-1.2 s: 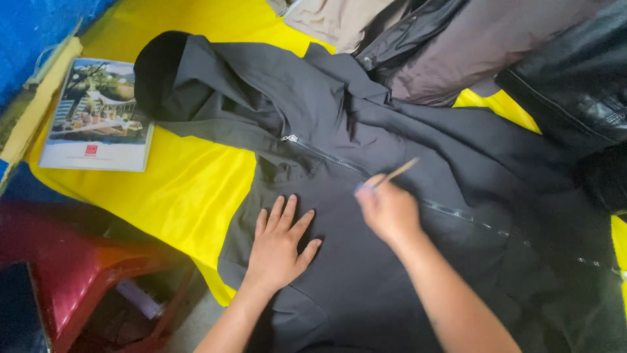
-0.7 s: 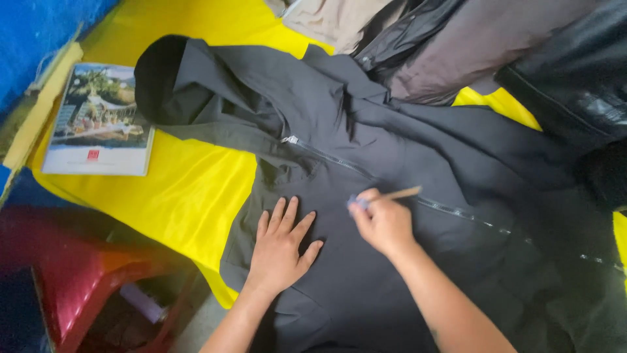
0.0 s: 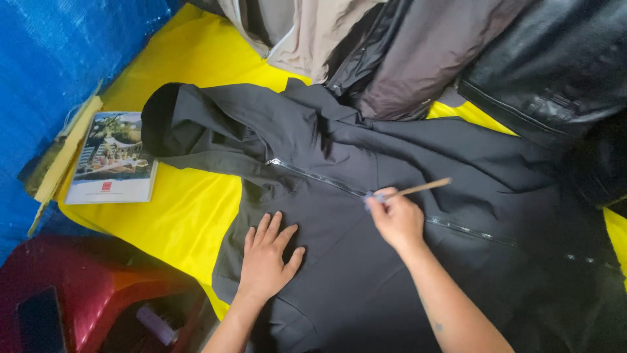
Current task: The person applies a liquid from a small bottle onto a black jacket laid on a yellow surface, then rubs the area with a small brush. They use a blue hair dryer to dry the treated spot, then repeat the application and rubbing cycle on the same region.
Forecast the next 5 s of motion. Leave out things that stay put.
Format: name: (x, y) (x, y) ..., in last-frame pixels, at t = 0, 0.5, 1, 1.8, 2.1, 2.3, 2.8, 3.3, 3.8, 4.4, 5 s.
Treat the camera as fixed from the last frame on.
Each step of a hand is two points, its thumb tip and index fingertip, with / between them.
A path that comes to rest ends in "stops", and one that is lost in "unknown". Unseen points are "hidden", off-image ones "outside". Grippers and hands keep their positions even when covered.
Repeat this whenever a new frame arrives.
small wooden-handled brush with bluish tip: (407, 191) (388, 220) (366, 192) (345, 257) (339, 292) (379, 255) (317, 280) (317, 250) (328, 215) (328, 229) (307, 263)
left hand: (303, 249)/(295, 226) (288, 193)/(284, 178) (276, 187)/(270, 170) (276, 187)/(266, 168) (275, 242)/(267, 222) (261, 279)/(249, 254) (267, 313)/(266, 290) (272, 318)/(276, 292) stops
right hand: (369, 202)/(373, 211) (348, 224)/(359, 226) (328, 208)/(338, 208) (309, 251)/(311, 247) (299, 285)/(299, 278) (330, 256)/(331, 245) (282, 284)/(284, 276) (290, 260)/(290, 250) (306, 239)/(306, 231) (303, 248)/(304, 246) (285, 268)/(287, 268)

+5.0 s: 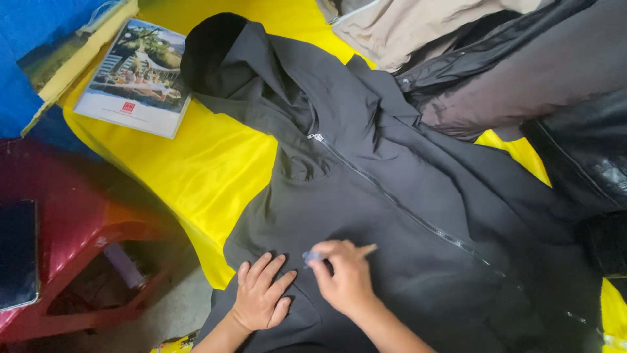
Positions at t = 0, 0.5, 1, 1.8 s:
small wooden-handled brush with bluish tip: (341, 254) (335, 247) (359, 220) (348, 207)
right hand: (318, 253)/(317, 253) (310, 249)/(312, 250) (327, 229)/(329, 227) (330, 220)/(329, 220)

